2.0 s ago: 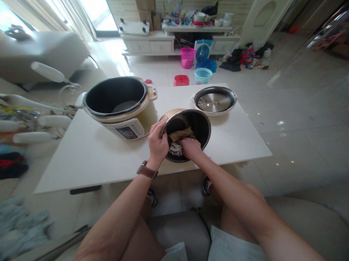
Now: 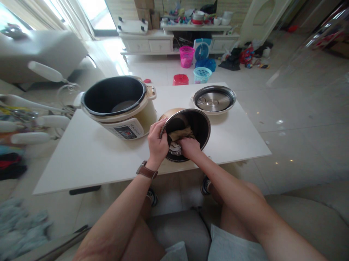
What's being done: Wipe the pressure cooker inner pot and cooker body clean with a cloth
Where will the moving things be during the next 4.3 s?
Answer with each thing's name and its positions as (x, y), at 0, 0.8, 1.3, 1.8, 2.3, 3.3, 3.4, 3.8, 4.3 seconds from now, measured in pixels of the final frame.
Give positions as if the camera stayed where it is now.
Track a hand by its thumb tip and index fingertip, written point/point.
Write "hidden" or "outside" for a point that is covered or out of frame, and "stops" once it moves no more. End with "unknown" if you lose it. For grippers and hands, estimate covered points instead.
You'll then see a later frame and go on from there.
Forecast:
left hand: (165, 131)/(170, 121) (165, 131)/(170, 121) (164, 129)/(169, 120) (168, 133)/(174, 123) (158, 133)/(162, 122) (164, 132)/(170, 120) stops
right hand: (182, 146)/(177, 145) (176, 148)/(170, 144) (184, 142)/(181, 141) (176, 146)/(170, 141) unknown

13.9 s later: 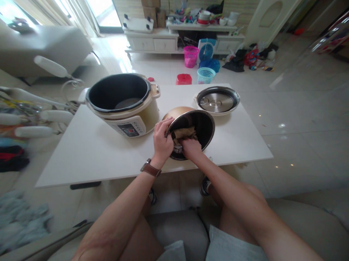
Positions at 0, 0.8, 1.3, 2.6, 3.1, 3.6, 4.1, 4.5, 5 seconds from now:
beige patterned cloth: (183, 137) (176, 133) (182, 137) (183, 136) (182, 136) (179, 135) (180, 137) (178, 137) (181, 136)
left hand: (168, 132)/(176, 120) (165, 131)/(172, 118) (171, 131)/(179, 121) (169, 131)/(176, 120) (168, 130)/(175, 120) (170, 133)/(175, 123) (162, 132)/(168, 117) (166, 131)/(172, 119) (165, 128)/(168, 118)
right hand: (183, 146)/(178, 143) (182, 144)/(172, 138) (181, 145)/(176, 139) (184, 145)/(181, 144) (184, 145)/(180, 143) (178, 144)/(172, 139) (182, 143)/(180, 144) (180, 146)/(174, 141) (185, 144)/(180, 143)

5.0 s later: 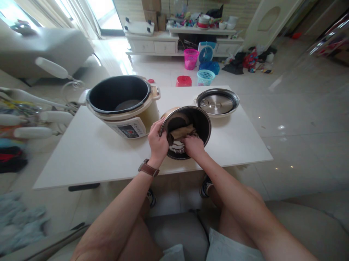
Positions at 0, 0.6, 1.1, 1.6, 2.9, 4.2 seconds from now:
left hand: (165, 130)/(168, 120) (161, 134)/(162, 123) (159, 131)/(161, 119) (163, 131)/(165, 120) (166, 133)/(170, 124) (170, 136)/(177, 126)
right hand: (184, 145)/(180, 144) (181, 149)/(173, 144) (182, 146)/(180, 149) (183, 144)/(180, 145) (179, 149)/(173, 146) (184, 146)/(181, 145)

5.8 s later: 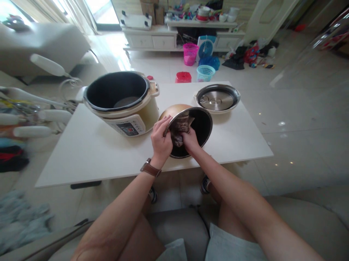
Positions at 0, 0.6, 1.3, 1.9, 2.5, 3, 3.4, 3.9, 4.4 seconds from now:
metal inner pot with black lining: (187, 131) (181, 128) (184, 129) (178, 127) (174, 129) (176, 128) (175, 128) (182, 130) (179, 128)
beige patterned cloth: (181, 128) (179, 132) (179, 138) (183, 127) (187, 120) (190, 116) (187, 113) (165, 106) (190, 134)
left hand: (168, 130)/(174, 118) (161, 128)/(163, 115) (163, 128)/(165, 117) (159, 127)/(158, 116) (157, 130)/(156, 123) (157, 125)/(153, 120) (175, 118)/(180, 118) (171, 115)/(167, 113) (180, 141)/(189, 141)
right hand: (181, 133)/(178, 125) (183, 140)/(177, 140) (186, 145)/(181, 143) (184, 130)/(181, 126) (197, 112)/(187, 116) (205, 108)/(190, 111) (198, 109)/(191, 113) (196, 129)/(197, 122) (200, 128)/(196, 124)

